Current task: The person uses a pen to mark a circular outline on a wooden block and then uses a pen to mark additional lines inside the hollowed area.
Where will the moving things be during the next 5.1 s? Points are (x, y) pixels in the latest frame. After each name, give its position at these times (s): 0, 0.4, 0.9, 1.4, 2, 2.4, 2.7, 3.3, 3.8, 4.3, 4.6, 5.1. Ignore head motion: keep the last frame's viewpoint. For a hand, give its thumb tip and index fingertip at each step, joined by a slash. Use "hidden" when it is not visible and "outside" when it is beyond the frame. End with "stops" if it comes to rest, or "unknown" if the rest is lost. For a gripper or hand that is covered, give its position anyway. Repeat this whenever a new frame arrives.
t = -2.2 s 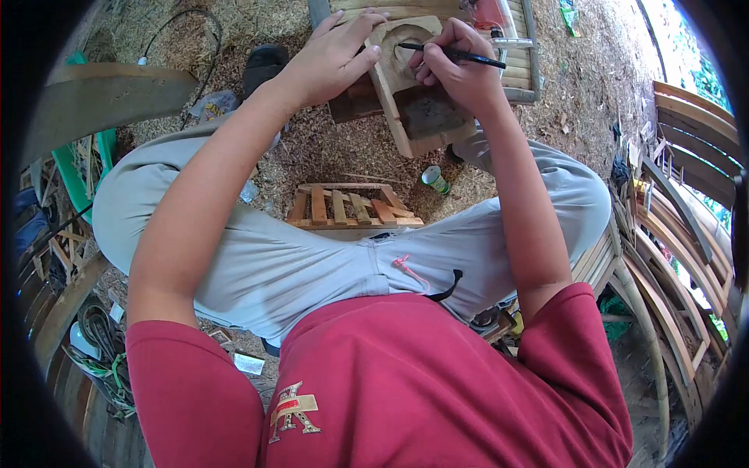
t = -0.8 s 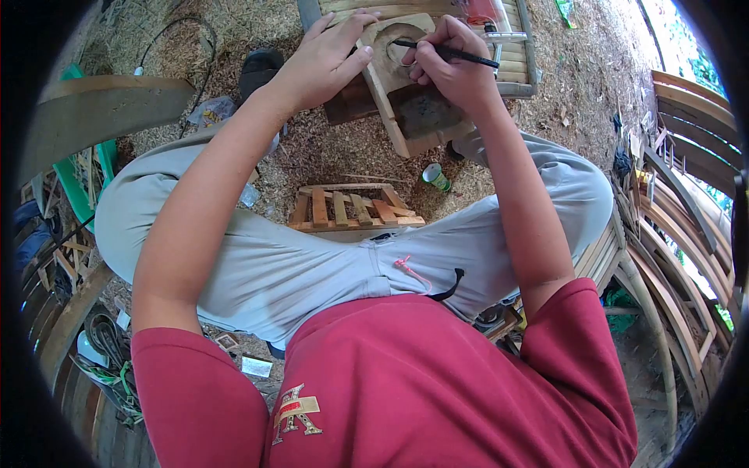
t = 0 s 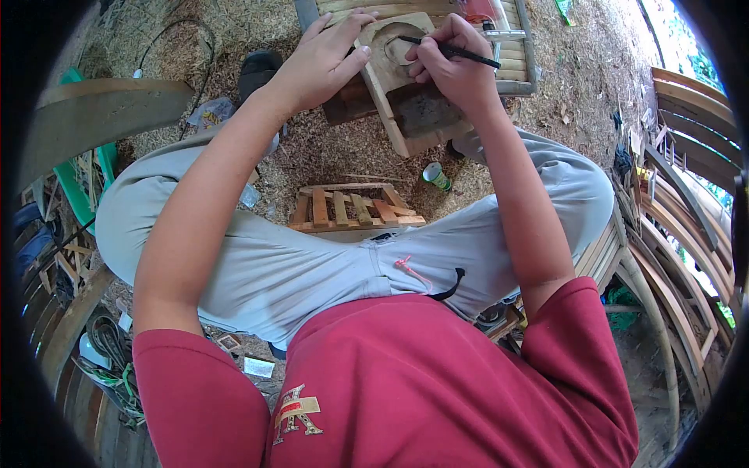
black pen: (448, 50) (451, 49) (474, 43) (450, 67) (446, 69) (447, 69) (448, 71) (449, 72) (446, 71) (448, 77) (445, 77) (439, 76)
wooden block with round hollow: (413, 83) (413, 83) (415, 80) (418, 79) (423, 79) (424, 79) (425, 78) (425, 78) (427, 75) stops
right hand: (418, 40)/(430, 47) (423, 38)/(435, 45) (451, 23)/(456, 32) (431, 51)/(437, 51) (421, 57)/(434, 64) (424, 58)/(436, 65) (428, 58)/(436, 61) (427, 58)/(437, 64) (423, 58)/(435, 64) (428, 59)/(437, 67) (428, 60)/(436, 67) (421, 62)/(429, 66)

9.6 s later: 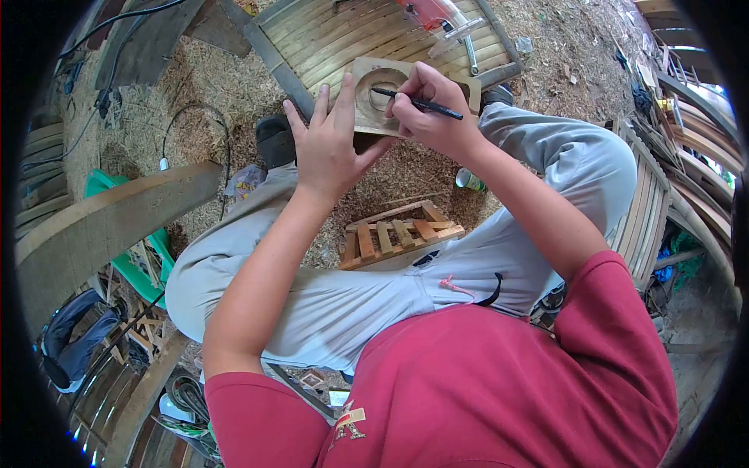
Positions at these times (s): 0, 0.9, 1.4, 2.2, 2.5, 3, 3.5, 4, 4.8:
black pen: (417, 102) (420, 101) (458, 68) (448, 76) stops
right hand: (396, 98)/(405, 97) (397, 96)/(408, 98) (435, 56)/(439, 62) (422, 81)/(428, 84) (419, 84)/(426, 87) (419, 84)/(425, 87) (419, 83)/(425, 86) stops

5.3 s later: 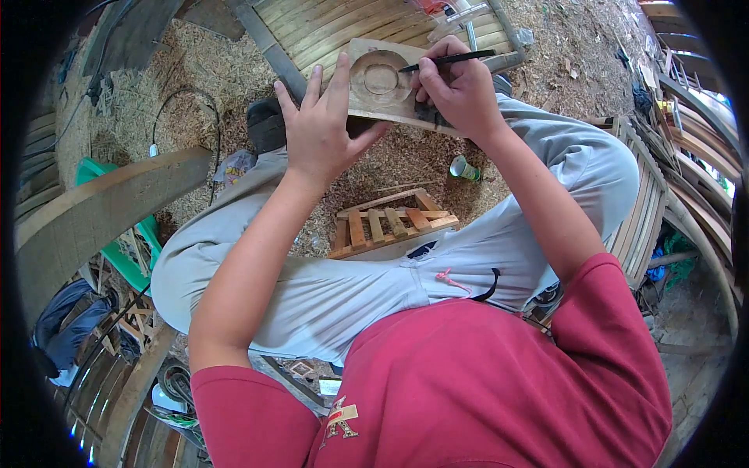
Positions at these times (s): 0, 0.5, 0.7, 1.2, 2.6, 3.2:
black pen: (447, 60) (446, 60) (449, 62) (436, 70) (430, 68) (446, 33)
wooden block with round hollow: (408, 88) (408, 87) (408, 87) (405, 86) (399, 95) (377, 75)
left hand: (388, 125)/(343, 53) (389, 125)/(343, 54) (388, 125)/(342, 54) (388, 125)/(344, 54) (390, 138)/(346, 54) (362, 131)/(301, 53)
right hand: (418, 64)/(424, 64) (418, 63)/(425, 65) (419, 67)/(424, 68) (406, 80)/(414, 79) (411, 65)/(408, 62) (434, 48)/(431, 13)

